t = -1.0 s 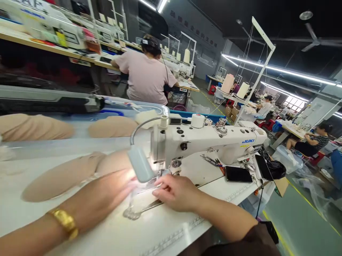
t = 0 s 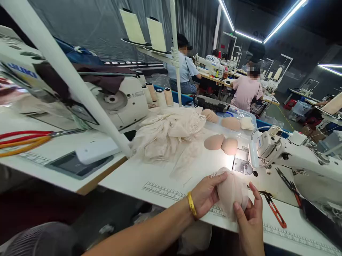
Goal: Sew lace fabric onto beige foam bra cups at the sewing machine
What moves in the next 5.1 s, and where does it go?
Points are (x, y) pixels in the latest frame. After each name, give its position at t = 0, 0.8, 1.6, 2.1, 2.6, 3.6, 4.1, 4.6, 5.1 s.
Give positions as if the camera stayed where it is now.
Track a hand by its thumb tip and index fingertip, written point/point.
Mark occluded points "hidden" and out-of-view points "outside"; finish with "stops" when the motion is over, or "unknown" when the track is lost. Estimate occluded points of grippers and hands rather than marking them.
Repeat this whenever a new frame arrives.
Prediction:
beige bra cup with cream lace: (232, 193) (235, 197) (237, 188) (239, 187) (239, 189) (242, 180) (243, 179) (247, 177) (247, 176)
left hand: (230, 173)/(232, 176) (238, 180)/(239, 181) (232, 186)/(231, 188) (232, 184)/(230, 185) (232, 183)/(232, 186) (233, 171)/(232, 175) (231, 167)/(232, 173) unknown
right hand: (239, 201)/(251, 185) (238, 200)/(250, 183) (254, 179)/(244, 179) (255, 178)/(245, 174) (255, 178)/(246, 174) (250, 184)/(242, 185) (252, 182)/(245, 183) (258, 175)/(253, 173) (259, 176)/(253, 170)

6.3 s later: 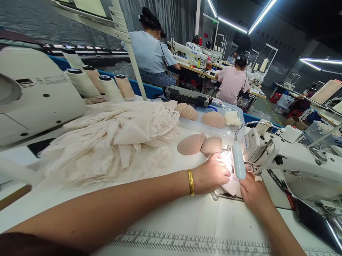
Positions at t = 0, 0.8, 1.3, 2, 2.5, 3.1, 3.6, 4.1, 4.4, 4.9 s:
beige bra cup with cream lace: (231, 181) (233, 182) (232, 182) (229, 178) (227, 164) (228, 156) stops
beige bra cup with cream lace: (156, 161) (156, 161) (156, 161) (156, 161) (156, 161) (170, 186) (185, 214) (195, 217) (201, 206) (198, 210)
left hand: (219, 178)/(223, 184) (222, 176)/(226, 181) (224, 179)/(228, 182) (223, 181)/(220, 186) (222, 175)/(221, 179) (163, 187)/(158, 178) (186, 204)/(181, 209) (183, 202)/(187, 196) (202, 179)/(200, 181) (204, 179)/(202, 185)
right hand: (246, 184)/(234, 173) (248, 179)/(243, 176) (246, 179)/(242, 175) (243, 187)/(233, 186) (243, 184)/(235, 180) (227, 209)/(219, 204) (215, 203)/(213, 192) (237, 214)/(231, 207) (219, 189)/(217, 185) (218, 186)/(217, 192)

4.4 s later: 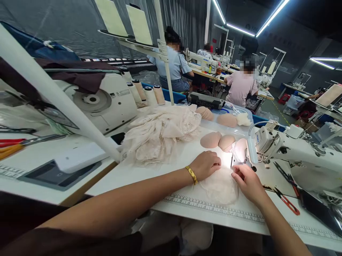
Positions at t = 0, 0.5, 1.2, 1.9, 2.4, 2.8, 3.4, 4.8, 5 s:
beige bra cup with cream lace: (220, 185) (219, 186) (221, 173) (230, 171) (239, 171) (239, 173) (239, 172) (237, 169) (237, 169)
left hand: (219, 167)/(218, 168) (222, 165)/(220, 170) (222, 139)/(222, 140) (222, 176)/(223, 173) (228, 171)/(228, 177) (232, 169)/(230, 174) (238, 174)/(234, 173) unknown
right hand: (233, 174)/(231, 171) (233, 170)/(232, 176) (237, 165)/(235, 173) (242, 178)/(235, 175) (243, 176)/(234, 175) (248, 175)/(238, 174) (248, 177)/(240, 177) (247, 173)/(241, 172) (247, 173)/(241, 171)

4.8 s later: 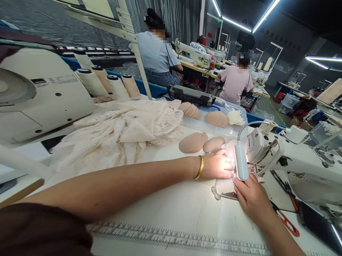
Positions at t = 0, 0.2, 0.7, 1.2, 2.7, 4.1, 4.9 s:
beige bra cup with cream lace: (227, 181) (227, 181) (226, 178) (198, 195) (211, 204) (225, 214) (233, 210)
right hand: (239, 186)/(232, 184) (239, 186)/(231, 183) (237, 185)/(234, 184) (220, 194)/(230, 171) (222, 207)/(233, 184) (243, 186)/(231, 188) (247, 185)/(235, 183)

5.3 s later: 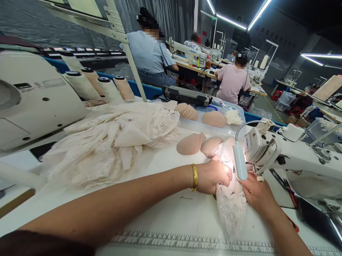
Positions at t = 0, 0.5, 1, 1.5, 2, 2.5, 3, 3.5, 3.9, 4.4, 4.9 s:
beige bra cup with cream lace: (231, 199) (231, 194) (233, 189) (232, 187) (230, 176) (232, 181) (231, 177) (231, 176) (231, 175) (232, 178) (232, 178)
left hand: (218, 188)/(217, 192) (212, 185)/(218, 190) (220, 179)/(223, 182) (217, 181)/(226, 183) (215, 206)/(222, 187) (216, 182)/(225, 190) (219, 176)/(226, 183) (219, 174)/(228, 180) (220, 174)/(225, 180) (219, 174)/(223, 179) (220, 177)/(228, 181)
right hand: (247, 183)/(237, 182) (248, 185)/(238, 187) (250, 178)/(243, 175) (246, 186)/(239, 178) (250, 180)/(242, 180) (243, 185)/(234, 183) (242, 181)/(235, 174) (241, 180)/(237, 171) (241, 181)/(236, 171) (248, 177)/(244, 175) (248, 178)/(244, 175)

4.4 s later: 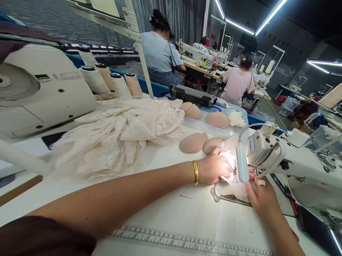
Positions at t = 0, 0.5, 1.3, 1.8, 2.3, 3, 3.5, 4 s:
beige bra cup with cream lace: (232, 180) (233, 181) (232, 178) (231, 176) (231, 159) (214, 140) (222, 159) hidden
left hand: (220, 175)/(224, 181) (220, 178)/(228, 183) (226, 189)/(221, 187) (227, 186)/(221, 188) (232, 167)/(227, 169) (204, 129)/(207, 122) (222, 182)/(222, 185) unknown
right hand: (248, 181)/(245, 179) (249, 181)/(245, 178) (243, 190)/(237, 187) (239, 190)/(234, 190) (240, 185)/(236, 181) (241, 186)/(236, 183) (241, 184)/(237, 181) (241, 184)/(237, 180)

